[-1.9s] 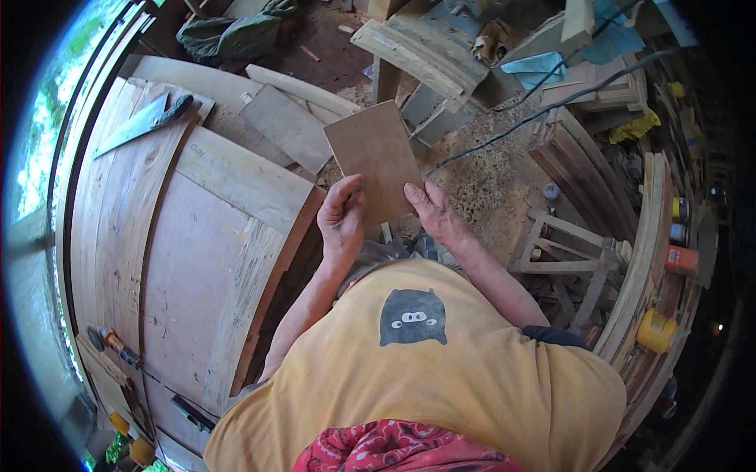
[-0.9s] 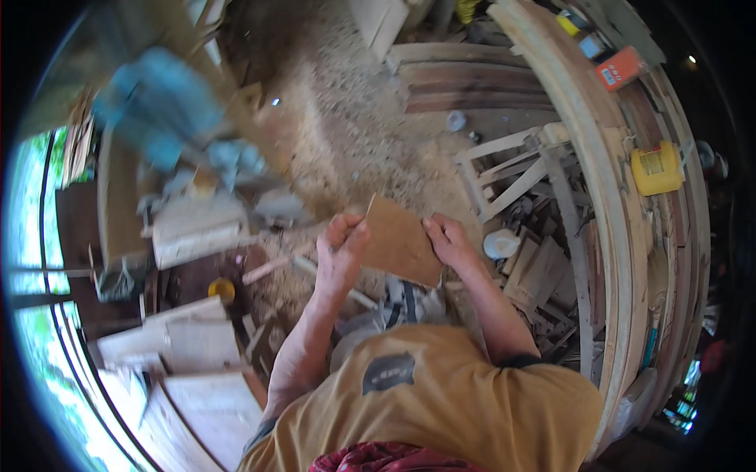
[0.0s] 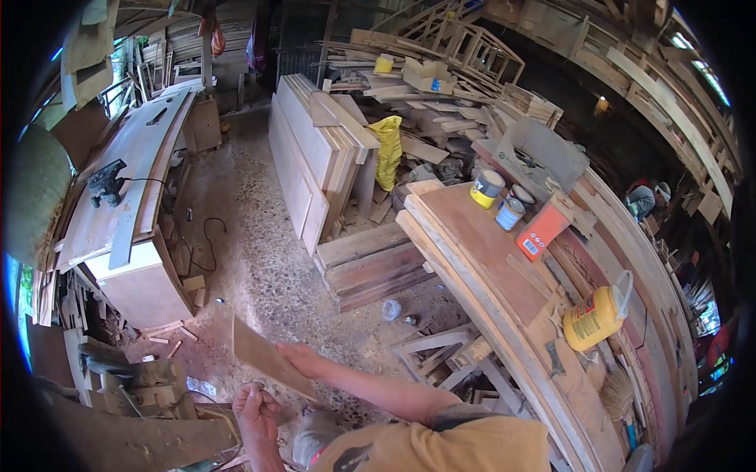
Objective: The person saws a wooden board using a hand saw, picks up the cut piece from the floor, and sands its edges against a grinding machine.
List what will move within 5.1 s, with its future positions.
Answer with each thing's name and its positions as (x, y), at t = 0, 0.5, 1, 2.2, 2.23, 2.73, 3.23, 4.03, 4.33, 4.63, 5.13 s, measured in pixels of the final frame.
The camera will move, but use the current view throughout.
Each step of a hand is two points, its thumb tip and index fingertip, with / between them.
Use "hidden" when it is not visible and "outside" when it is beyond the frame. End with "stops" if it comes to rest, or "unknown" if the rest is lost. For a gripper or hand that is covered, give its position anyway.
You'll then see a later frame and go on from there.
small rectangular plywood piece: (269, 358) (239, 324) (224, 330) (213, 328) (213, 328) (212, 335) (202, 344) (171, 338) (155, 336) (141, 347) (134, 353)
left hand: (255, 386)/(257, 384) (233, 366)/(227, 361) outside unknown
right hand: (277, 345)/(272, 358) (239, 322)/(251, 336) (217, 322)/(227, 333) (209, 325)/(224, 327) (208, 324)/(223, 326) (204, 333)/(221, 334) (197, 340)/(209, 345) (158, 324)/(169, 328) (140, 324)/(149, 325) (128, 340)/(135, 337) (122, 346)/(126, 340)

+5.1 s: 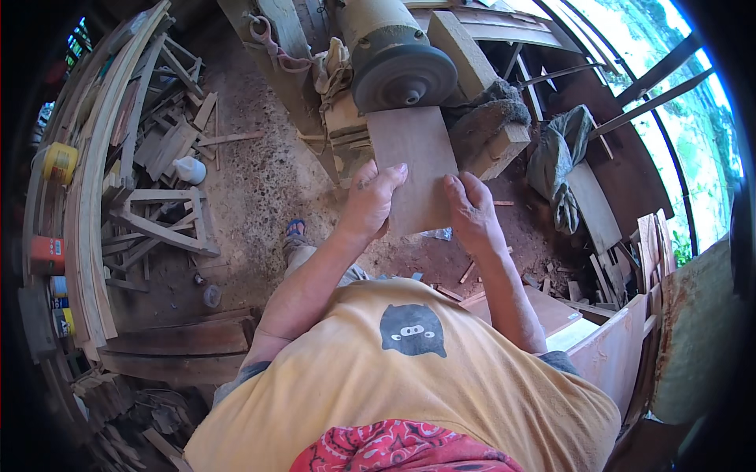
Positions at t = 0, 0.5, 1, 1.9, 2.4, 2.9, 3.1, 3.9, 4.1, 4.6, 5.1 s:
small rectangular plywood piece: (415, 168) (413, 166) (424, 164) (421, 165) (388, 198) (402, 184) (403, 179) (412, 174) (410, 176) (405, 174) (392, 214)
left hand: (404, 165)/(416, 157) (402, 160)/(414, 154) (414, 160)/(424, 157) (409, 160)/(422, 156) (362, 181)/(367, 165) (381, 179)/(387, 167) (390, 176)/(392, 164) (384, 144)/(393, 135) (382, 145)/(392, 136) (382, 142)/(393, 133) (352, 183)/(361, 176)
right hand: (447, 174)/(451, 194) (448, 169)/(447, 188) (459, 168)/(455, 186) (458, 164)/(451, 179) (429, 201)/(439, 214) (431, 196)/(428, 201) (429, 190)/(424, 195) (441, 177)/(440, 186) (441, 177)/(439, 188) (437, 176)/(439, 191) (432, 198)/(440, 205)

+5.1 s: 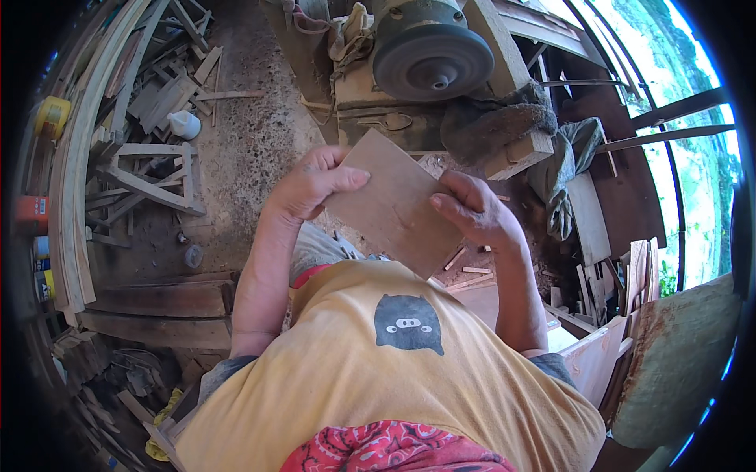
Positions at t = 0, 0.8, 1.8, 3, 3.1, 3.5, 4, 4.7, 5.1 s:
small rectangular plywood piece: (396, 203) (390, 132) (380, 139) (395, 142) (404, 140) (400, 139) (396, 159) (385, 139) (381, 137)
left hand: (357, 165)/(367, 157) (347, 127)/(355, 113) (337, 135)/(344, 125) (354, 139)/(361, 131) (330, 138)/(327, 121) (340, 172)/(364, 135) (362, 187)/(366, 162) (355, 165)/(358, 154) (359, 171)/(360, 161)
right hand: (440, 192)/(447, 201) (442, 146)/(444, 158) (433, 143)/(433, 147) (452, 142)/(457, 155) (460, 140)/(465, 153) (459, 123)/(456, 141) (445, 133)/(439, 144) (416, 139)/(407, 136) (412, 130)/(402, 143)

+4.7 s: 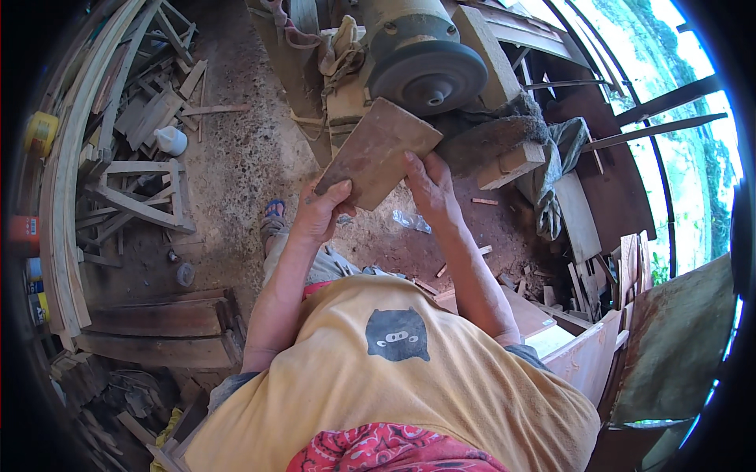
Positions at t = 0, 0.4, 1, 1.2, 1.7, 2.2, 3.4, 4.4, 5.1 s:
small rectangular plywood piece: (378, 153) (374, 152) (340, 160) (360, 170) (364, 154) (396, 171) (396, 155) (399, 151) (430, 151)
left hand: (349, 181)/(351, 169) (354, 187)/(353, 176) (339, 209)/(335, 203) (345, 214)/(339, 202) (340, 201)/(344, 197) (354, 197)/(365, 186) (366, 136)/(374, 126) (365, 131)/(375, 123) (404, 155)/(408, 154)
right hand: (410, 153)/(400, 150) (405, 144)/(394, 156) (362, 145)/(347, 153) (374, 149)/(354, 158) (387, 171)/(375, 179) (402, 187)/(389, 178) (452, 168)/(447, 171) (456, 159)/(452, 163) (481, 172)/(479, 179)

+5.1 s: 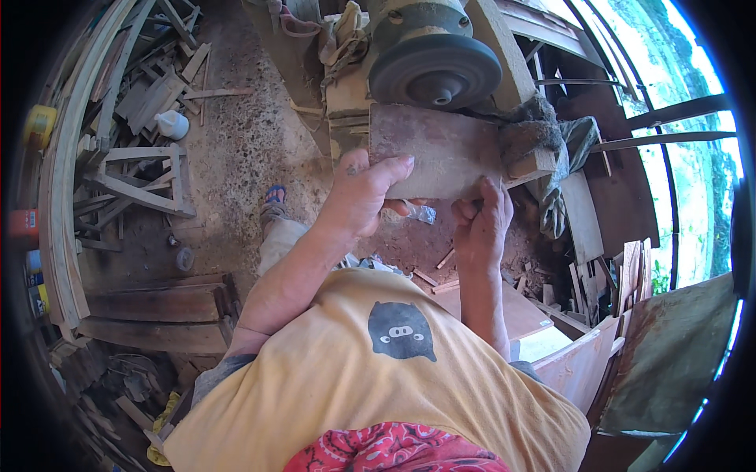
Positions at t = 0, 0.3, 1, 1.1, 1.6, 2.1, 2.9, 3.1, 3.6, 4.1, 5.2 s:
small rectangular plywood piece: (435, 151) (440, 148) (383, 149) (365, 154) (388, 173) (418, 144) (421, 143) (403, 137) (363, 148) (354, 168) (393, 163)
left hand: (406, 155)/(411, 153) (420, 156)/(424, 154) (345, 153)/(357, 150) (323, 160)/(337, 153) (346, 191)/(345, 181) (395, 138)/(391, 152) (406, 134)/(404, 139) (385, 129)/(385, 132) (321, 142)/(326, 143) (320, 184)/(327, 177) (388, 197)/(393, 190)
right hand: (487, 176)/(485, 182) (487, 175)/(485, 181) (443, 163)/(438, 167) (428, 164)/(424, 171) (456, 174)/(441, 178) (465, 143)/(454, 138) (468, 141)/(459, 134) (456, 133)/(448, 128) (425, 140)/(412, 137) (414, 134)/(410, 141) (420, 160)/(418, 161)

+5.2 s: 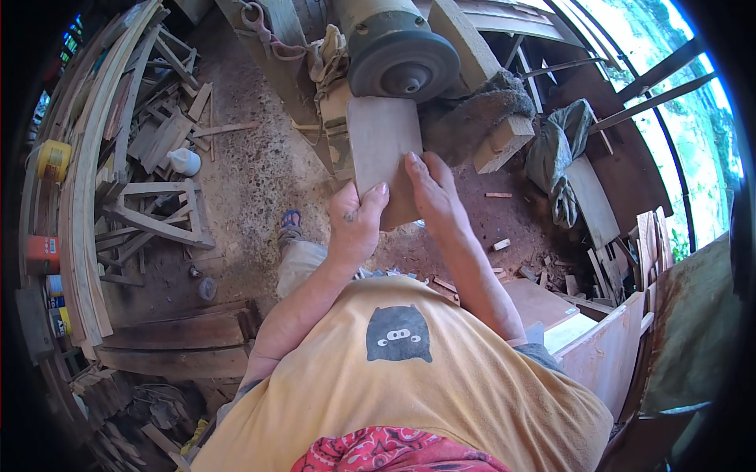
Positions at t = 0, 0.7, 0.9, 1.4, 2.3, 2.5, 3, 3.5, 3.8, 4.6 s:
small rectangular plywood piece: (385, 157) (410, 158) (401, 156) (393, 167) (346, 117) (344, 111) (350, 116) (352, 132) (355, 155) (366, 141)
left hand: (383, 185)/(388, 180) (433, 209)/(387, 154) (429, 201)/(375, 145) (381, 192)/(383, 175) (326, 114)/(303, 119) (322, 108)/(298, 113) (332, 117)/(311, 124) (336, 130)/(317, 140) (336, 145)/(355, 146) (355, 138)/(344, 136)
right hand: (409, 150)/(411, 156) (401, 154)/(389, 160) (398, 148)/(379, 147) (414, 165)/(392, 168) (355, 135)/(342, 140) (351, 126)/(331, 140) (362, 124)/(344, 150) (369, 131)/(352, 159) (382, 141)/(364, 171) (405, 142)/(371, 135)

